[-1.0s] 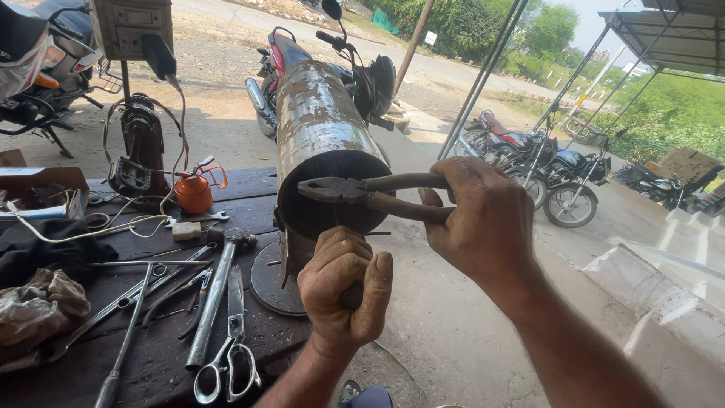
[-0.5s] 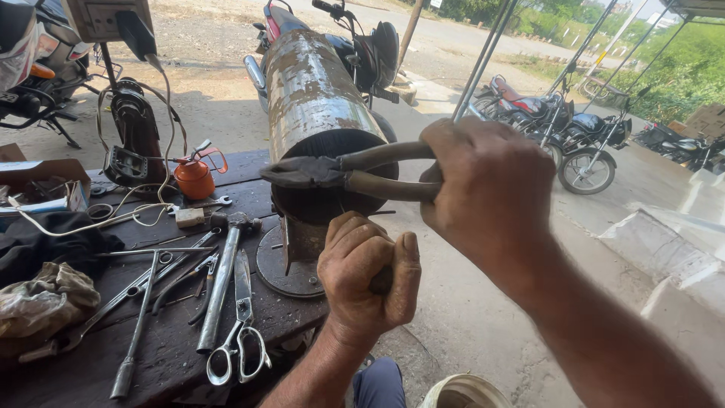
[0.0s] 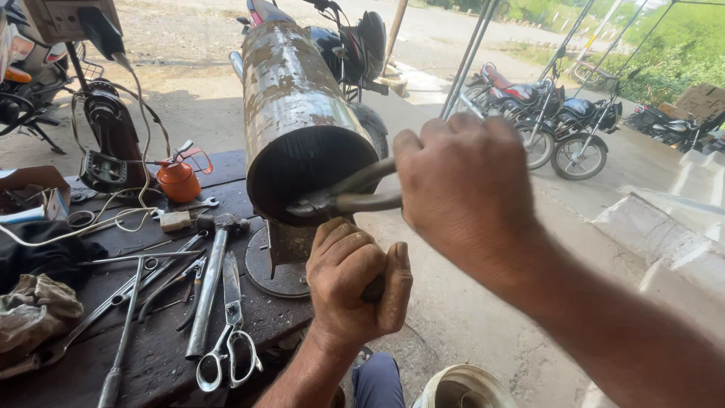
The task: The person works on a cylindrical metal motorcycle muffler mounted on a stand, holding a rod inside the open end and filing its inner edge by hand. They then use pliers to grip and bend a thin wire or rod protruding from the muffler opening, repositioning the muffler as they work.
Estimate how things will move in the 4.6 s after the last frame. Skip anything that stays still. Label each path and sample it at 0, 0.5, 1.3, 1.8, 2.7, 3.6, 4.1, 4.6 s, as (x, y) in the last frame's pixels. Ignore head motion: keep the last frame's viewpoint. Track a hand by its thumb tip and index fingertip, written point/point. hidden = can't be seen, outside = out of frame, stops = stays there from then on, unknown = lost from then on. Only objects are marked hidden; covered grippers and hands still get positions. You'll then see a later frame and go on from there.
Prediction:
metal combination pliers: (353, 196) (499, 139) (381, 184) (360, 201) (364, 119) (355, 180) (390, 182) (462, 208)
thin metal rod with dark handle: (346, 244) (341, 239) (329, 224) (335, 227) (321, 207) (334, 228) (316, 224) (334, 257)
left hand: (400, 248)/(381, 284) (426, 295)/(395, 334) (389, 262)/(374, 298) (409, 264)/(390, 295) (387, 242)/(364, 285) (385, 225)/(367, 266) (396, 272)/(374, 316) (439, 360)/(395, 395)
right hand: (408, 165)/(417, 161) (444, 207)/(451, 173) (406, 201)/(423, 177) (417, 168)/(423, 166) (419, 127)/(436, 132) (409, 169)/(418, 161) (439, 192)/(449, 174) (476, 221)/(497, 191)

